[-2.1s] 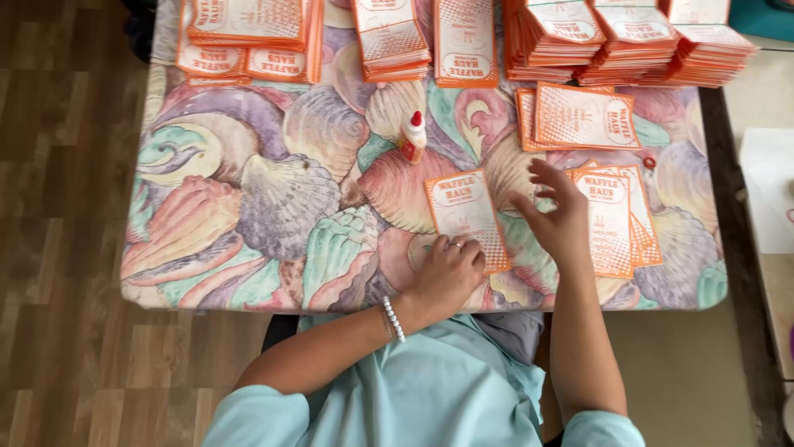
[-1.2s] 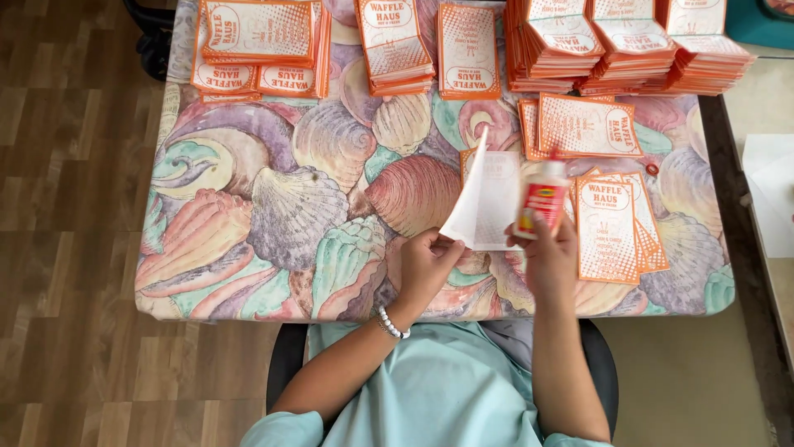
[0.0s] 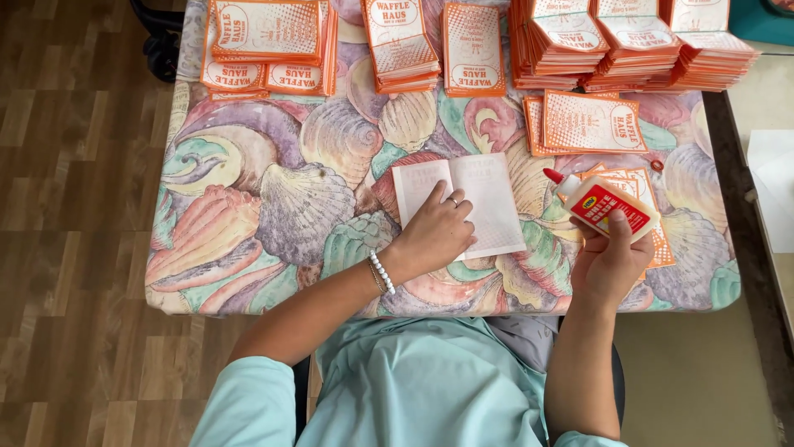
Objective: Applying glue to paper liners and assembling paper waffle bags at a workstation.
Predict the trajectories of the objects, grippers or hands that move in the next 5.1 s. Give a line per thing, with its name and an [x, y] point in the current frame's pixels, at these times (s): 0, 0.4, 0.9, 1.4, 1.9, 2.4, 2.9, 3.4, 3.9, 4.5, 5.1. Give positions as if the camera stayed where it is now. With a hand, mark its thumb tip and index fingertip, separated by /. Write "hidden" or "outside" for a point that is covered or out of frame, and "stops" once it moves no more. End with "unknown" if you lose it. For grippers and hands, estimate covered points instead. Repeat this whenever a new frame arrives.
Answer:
white glue bottle with red tip: [605, 207] [627, 223] [578, 233] [465, 243] [467, 247] [463, 254] [477, 254] [467, 252] [472, 252] [464, 249] [504, 246]
single folded paper waffle bag: [459, 207] [459, 206] [475, 203] stops
left hand: [475, 240]/[460, 234] [466, 238]/[480, 219] [416, 240]/[433, 227] [405, 273]/[424, 253] [408, 282]/[425, 260] [405, 283]/[425, 265] stops
right hand: [617, 212]/[616, 202] [643, 222]/[653, 219] [587, 225]/[603, 233] [453, 251]/[479, 228] [458, 252]/[485, 232] [449, 259]/[477, 240] [464, 251]/[496, 235] [455, 252]/[483, 235] [461, 250]/[489, 233] [452, 249]/[480, 233] [494, 239]/[524, 230]

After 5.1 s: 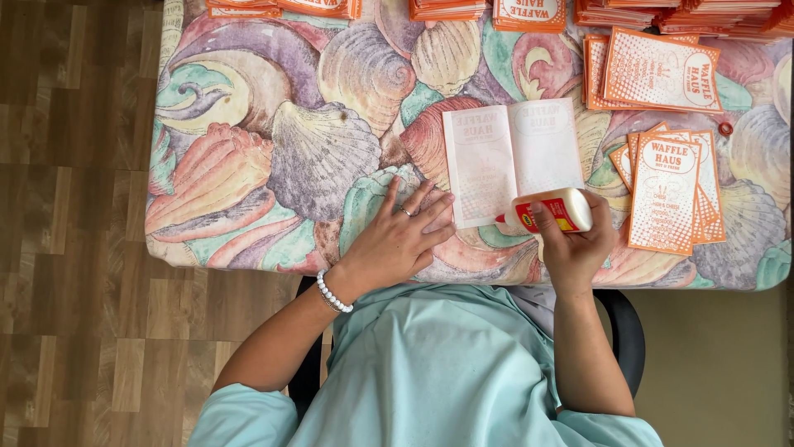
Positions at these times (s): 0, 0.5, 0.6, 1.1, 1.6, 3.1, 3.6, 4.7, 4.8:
white glue bottle with red tip: [548, 212] [584, 210] [590, 209] [625, 203] [651, 199] [494, 172] [481, 133] [612, 71] [658, 110]
left hand: [429, 247]/[454, 230] [429, 248]/[454, 231] [435, 250]/[452, 231] [435, 251]/[452, 230] [435, 249]/[454, 230] [426, 245]/[447, 230] [427, 246]/[445, 229] [452, 214]/[444, 210] [472, 167]/[473, 157]
right hand: [534, 203]/[570, 195] [572, 199]/[607, 195] [581, 197]/[609, 200] [618, 187]/[648, 198] [647, 183]/[673, 198] [484, 170]/[517, 149] [476, 128]/[508, 108] [655, 57]/[650, 42] [715, 100]/[706, 95]

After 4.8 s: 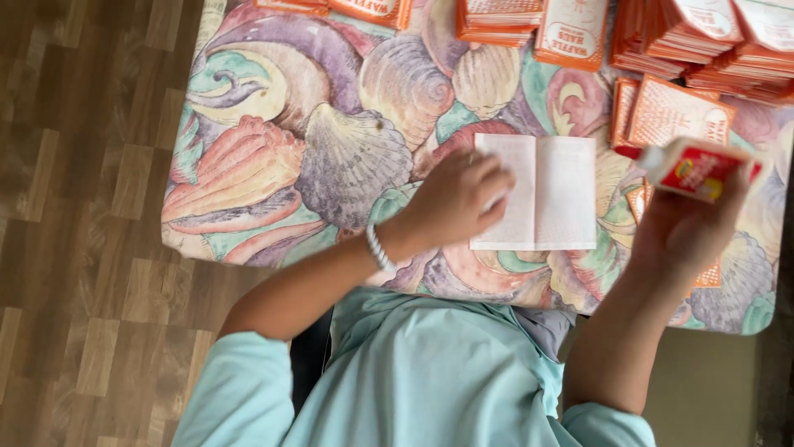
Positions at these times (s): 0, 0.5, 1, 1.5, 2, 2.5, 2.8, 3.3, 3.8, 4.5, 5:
white glue bottle with red tip: [697, 170] [735, 251] [541, 118] [538, 97] [741, 231] [738, 288] [767, 295] stops
single folded paper waffle bag: [535, 192] [535, 192] [535, 192] [535, 192] [533, 192] [520, 201] [536, 202] [491, 236] [555, 241] [553, 245] [541, 245]
left hand: [505, 195]/[507, 186] [501, 185]/[512, 161] [447, 286]/[446, 270] [442, 286]/[443, 272] [537, 168]/[576, 99] [523, 167]/[575, 113] [525, 155]/[569, 141] [461, 175]/[500, 159] [588, 232]/[590, 227] [555, 212]/[554, 207] [535, 210]/[539, 209]
right hand: [743, 166]/[733, 158] [744, 243]/[748, 259] [531, 111]/[554, 98] [529, 86]/[549, 75] [747, 240]/[745, 213] [733, 284]/[738, 305] outside [523, 249]/[545, 173] [565, 246]/[647, 178] [600, 243]/[690, 200] [592, 235]/[681, 186]

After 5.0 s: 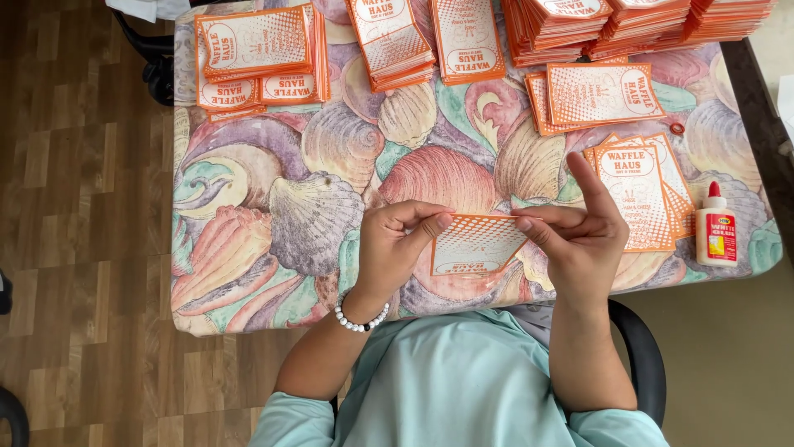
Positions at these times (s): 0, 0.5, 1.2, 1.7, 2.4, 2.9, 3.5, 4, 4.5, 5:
single folded paper waffle bag: [478, 243] [466, 210] [500, 217] [506, 221] [475, 218] [479, 236] [469, 216] [469, 222] [463, 218] [461, 227]
left hand: [447, 215]/[451, 213] [409, 197]/[410, 193] [438, 205]/[435, 196] [432, 213]/[430, 204] [446, 216]/[448, 208] [430, 215]/[429, 211] [411, 199]/[415, 197] [408, 208]/[410, 205] [403, 204]/[407, 203] [405, 215]/[408, 215]
right hand: [515, 222]/[575, 155] [489, 238]/[501, 185] [557, 209]/[606, 155] [564, 199]/[624, 149] [459, 222]/[474, 179] [589, 213]/[592, 212] [514, 199]/[549, 143] [530, 199]/[567, 141] [508, 201]/[591, 119] [562, 202]/[564, 199]

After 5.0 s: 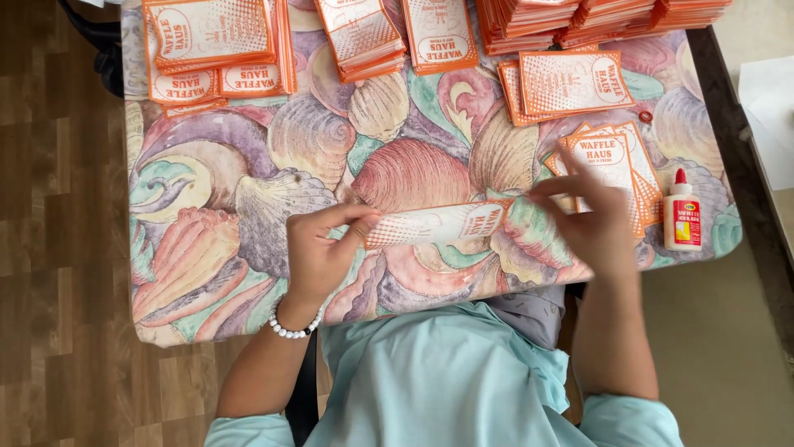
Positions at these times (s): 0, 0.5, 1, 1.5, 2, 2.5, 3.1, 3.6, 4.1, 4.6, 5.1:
single folded paper waffle bag: [435, 223] [600, 164] [607, 170] hidden hidden hidden hidden hidden hidden hidden hidden
small pile of waffle bags: [610, 174] [610, 174] [610, 174] [587, 191] [450, 197] [458, 175] [507, 171] [588, 77] hidden hidden hidden
thick stack of waffle bags: [568, 83] [568, 83] [568, 83] [568, 83] [568, 83] [568, 83] [568, 83] [568, 83] [561, 81] [572, 87] [505, 103]
left hand: [377, 214]/[379, 213] [478, 211]/[474, 195] [519, 197]/[517, 193] [597, 204]/[568, 182] [510, 179]/[498, 117] [473, 167]/[473, 136] [493, 151]/[489, 155] [502, 84]/[478, 77] [541, 85]/[515, 82] [538, 89]/[515, 79] [461, 129]/[457, 97]
right hand: [534, 196]/[537, 193] [580, 203]/[590, 225] [601, 173]/[647, 154] [588, 183]/[625, 177] [525, 168]/[554, 145] [512, 180]/[526, 144] [528, 177]/[581, 133] [614, 86]/[705, 88] [577, 75]/[612, 80] [595, 79]/[615, 74] [535, 132]/[551, 77]

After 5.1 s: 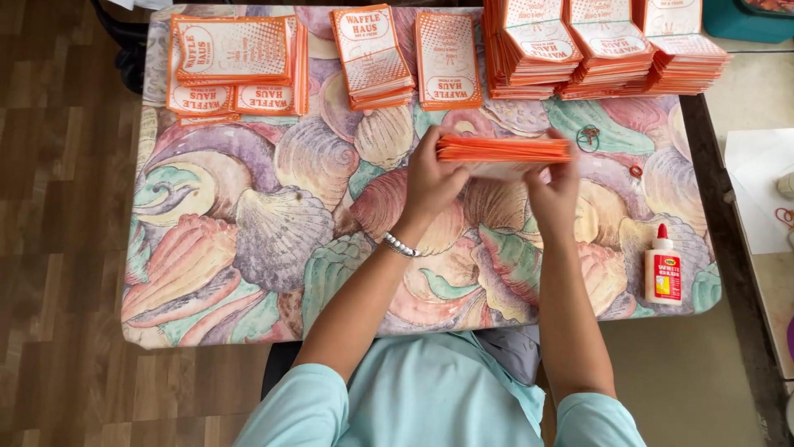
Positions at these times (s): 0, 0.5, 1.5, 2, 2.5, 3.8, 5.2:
thick stack of waffle bags: [504, 154] [496, 158] [491, 158] [488, 153] [388, 179] [182, 56] [187, 70]
left hand: [461, 170]/[460, 141] [438, 140]/[449, 137] [425, 145]/[438, 125] [413, 145]/[446, 137] [364, 187]/[343, 169] [165, 117]/[162, 108] [163, 116]/[161, 116]
right hand: [531, 179]/[550, 131] [522, 190]/[546, 137] [514, 186]/[526, 144] [517, 172]/[527, 141] [429, 169]/[417, 127] [316, 92]/[320, 68] [223, 38]/[198, 19]

